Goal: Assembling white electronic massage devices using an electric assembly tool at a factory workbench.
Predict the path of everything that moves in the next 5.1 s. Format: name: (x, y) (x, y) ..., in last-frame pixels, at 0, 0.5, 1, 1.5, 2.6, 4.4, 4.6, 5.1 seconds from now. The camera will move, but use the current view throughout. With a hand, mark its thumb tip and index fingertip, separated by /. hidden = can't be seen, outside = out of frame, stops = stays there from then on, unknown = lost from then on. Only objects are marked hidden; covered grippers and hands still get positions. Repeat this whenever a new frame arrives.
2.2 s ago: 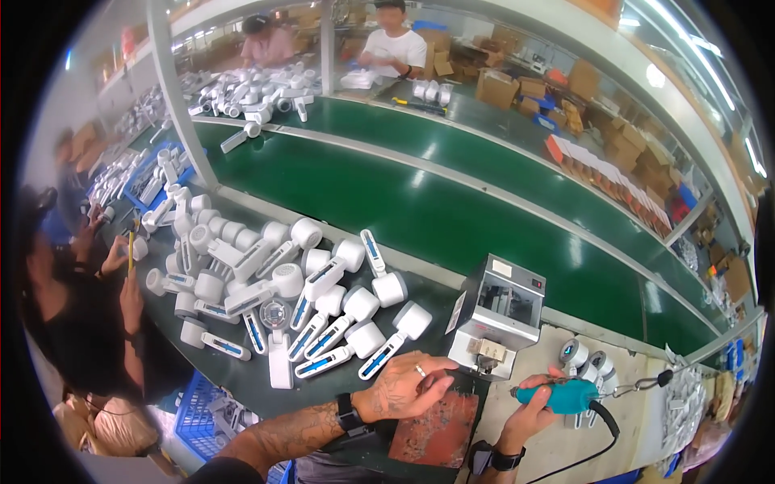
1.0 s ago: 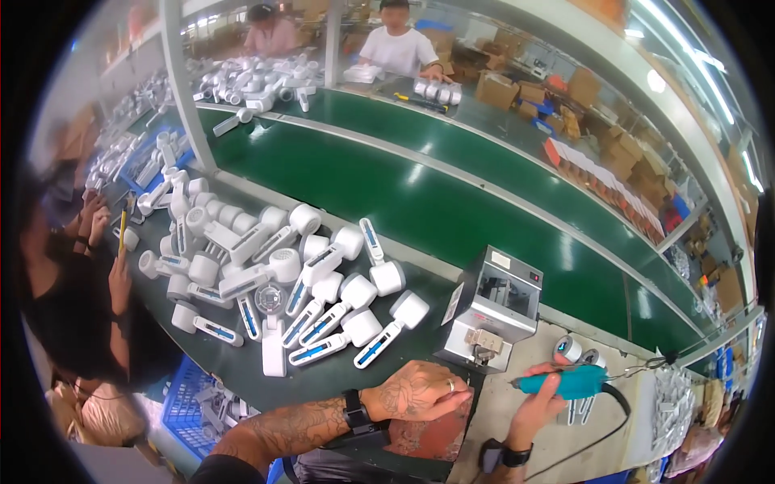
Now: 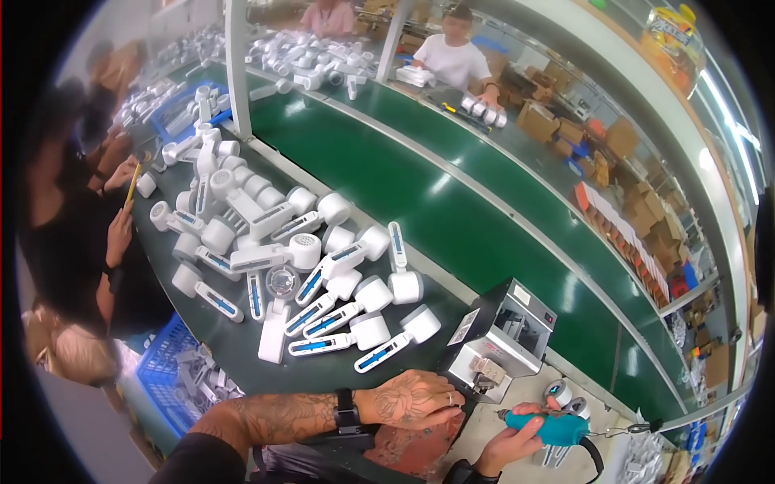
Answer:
teal electric screwdriver: (551, 428) (551, 429) (557, 430) (552, 437) (548, 432) outside stops
right hand: (541, 416)/(552, 399) (542, 422)/(556, 402) (540, 424)/(549, 414) (531, 417)/(547, 399) (526, 423)/(544, 404) (537, 428)/(566, 427) (533, 431)/(560, 431) (527, 448)/(540, 446)

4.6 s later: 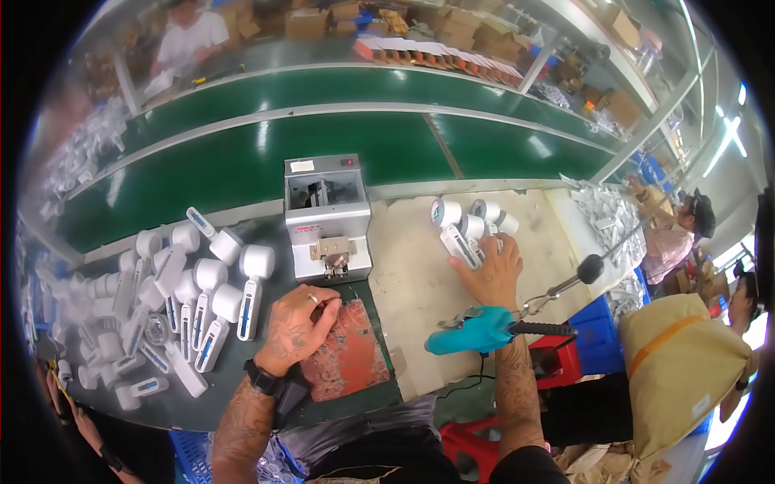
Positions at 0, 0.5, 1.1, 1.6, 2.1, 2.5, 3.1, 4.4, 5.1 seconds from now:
teal electric screwdriver: (475, 333) (475, 333) (376, 298) (408, 289) (505, 327) (508, 334) (447, 345) (433, 304) (263, 238)
white handheld massager: (451, 231) (451, 231) (451, 231) (451, 231) (451, 231) (435, 267) (415, 308) (370, 320) (355, 318)
left hand: (335, 303)/(334, 296) (340, 304)/(338, 297) (339, 307)/(336, 298) (337, 311)/(334, 302) (417, 326)/(414, 311) (451, 309)/(447, 275) (405, 327)/(400, 293) (363, 329)/(357, 313) (362, 331)/(353, 305)
right hand: (455, 262)/(483, 243) (468, 280)/(479, 269) (394, 305)/(429, 245) (401, 307)/(424, 269) (470, 334)/(485, 302) (477, 330)/(478, 320) (446, 324)/(438, 321) (495, 310)/(437, 281) (345, 217)/(340, 221)

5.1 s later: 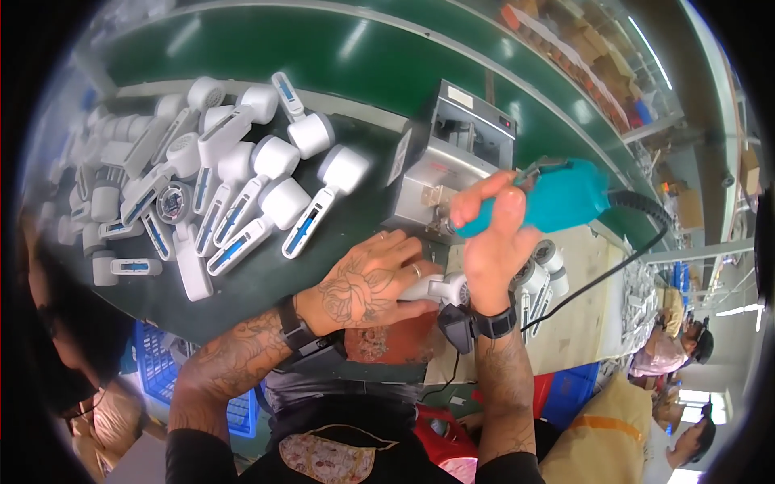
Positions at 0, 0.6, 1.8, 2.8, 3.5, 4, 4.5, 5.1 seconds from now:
teal electric screwdriver: (539, 202) (541, 267) (562, 295) (565, 316) (564, 284) (552, 289) (536, 294) (549, 398)
white handheld massager: (434, 289) (433, 287) (438, 287) (478, 304) (438, 325) (76, 170) hidden hidden
left hand: (427, 303)/(432, 271) (422, 304)/(428, 274) (417, 291)/(425, 268) (416, 301)/(434, 279) (410, 315)/(426, 288) (84, 186)/(75, 177) (59, 189)/(51, 191) (512, 333)/(521, 308)
right hand: (517, 192)/(489, 186) (524, 265)/(492, 243) (558, 297)/(515, 258) (532, 309)/(537, 261) (558, 271)/(556, 241) (548, 279)/(546, 251) (514, 278)/(520, 256) (526, 408)/(529, 352)

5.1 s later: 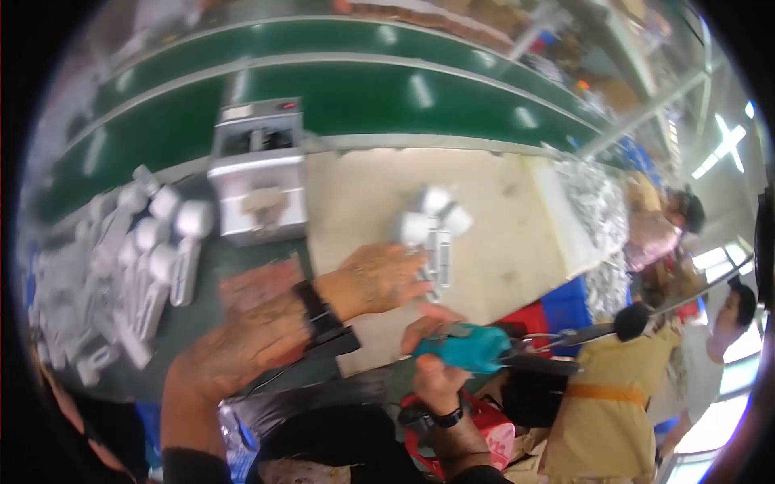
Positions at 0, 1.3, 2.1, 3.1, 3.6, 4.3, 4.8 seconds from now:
teal electric screwdriver: (465, 347) (383, 274) (348, 251) (304, 148) (340, 205) (331, 199) (296, 155)
white handheld massager: (418, 246) (314, 285) (307, 291) (303, 280) stops
left hand: (421, 291)/(422, 262) (304, 305)/(300, 282) (306, 303)/(289, 294) (303, 301)/(295, 269) (301, 300)/(293, 268) stops
right hand: (422, 368)/(426, 304) (380, 287)/(340, 233) (329, 269)/(312, 219) (264, 156)/(268, 159) (303, 215)/(304, 200) (298, 209)/(301, 215) (258, 168)/(263, 170)

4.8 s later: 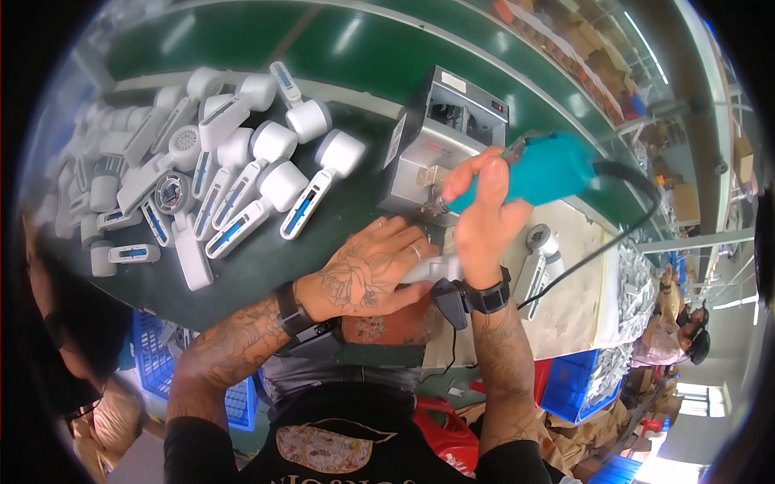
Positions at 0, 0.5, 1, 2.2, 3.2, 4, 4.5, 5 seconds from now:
teal electric screwdriver: (530, 173) (551, 263) (541, 265) (564, 359) (562, 322) (584, 273) (531, 165) (557, 244)
white handheld massager: (536, 255) (536, 255) (536, 255) (536, 255) (523, 262) (446, 273) (432, 272) (435, 273)
left hand: (419, 286)/(428, 257) (418, 278)/(428, 255) (421, 277)/(432, 251) (117, 106)/(122, 75) (504, 270)/(509, 252) (427, 282)/(432, 261) (418, 291)/(433, 258) (421, 288)/(429, 256)
right hand: (494, 162)/(476, 158) (537, 260)/(503, 233) (511, 264)/(491, 256) (559, 374)/(530, 328) (549, 329)/(532, 294) (588, 274)/(546, 231) (496, 153)/(474, 147) (536, 243)/(505, 210)

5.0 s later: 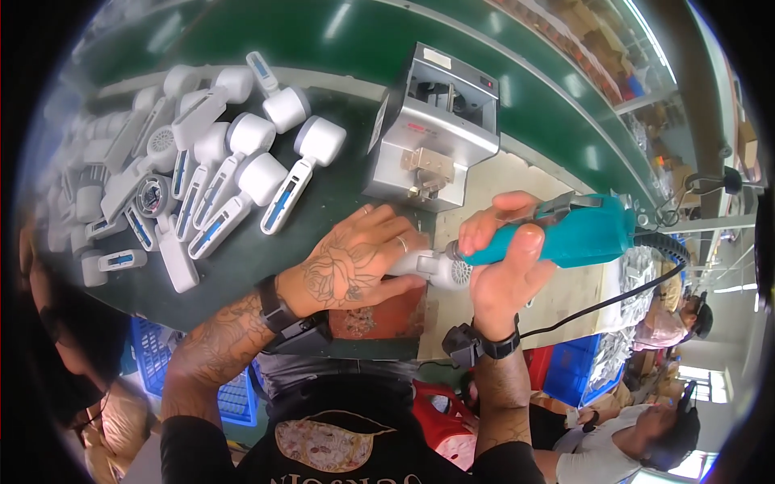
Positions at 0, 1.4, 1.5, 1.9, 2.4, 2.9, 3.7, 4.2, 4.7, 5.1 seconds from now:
teal electric screwdriver: (557, 235) (531, 156) (527, 153) (554, 269) (534, 263) (543, 287) (550, 295) (561, 346) (565, 378) (564, 323)
white handheld massager: (426, 265) (424, 263) (424, 263) (425, 259) (423, 258) (436, 290) (37, 212) hidden hidden hidden
white handheld massager: (543, 266) (543, 266) (543, 266) (543, 266) (543, 266) (543, 266) (543, 266) (543, 266) (537, 261) (511, 277)
left hand: (413, 280)/(421, 247) (413, 280)/(421, 244) (413, 278)/(420, 244) (409, 271)/(419, 243) (407, 268)/(418, 240) (401, 293)/(420, 265) (46, 208)/(42, 205) (94, 131)/(80, 106) (538, 263)/(523, 245) (495, 286)/(486, 270)
right hand: (534, 235)/(500, 197) (495, 140)/(471, 140) (494, 142)/(469, 142) (538, 268)/(505, 229) (500, 263)/(481, 247) (507, 279)/(496, 255) (505, 293)/(526, 287) (548, 351)/(529, 305) (550, 392)/(534, 342) (546, 317)/(535, 291)

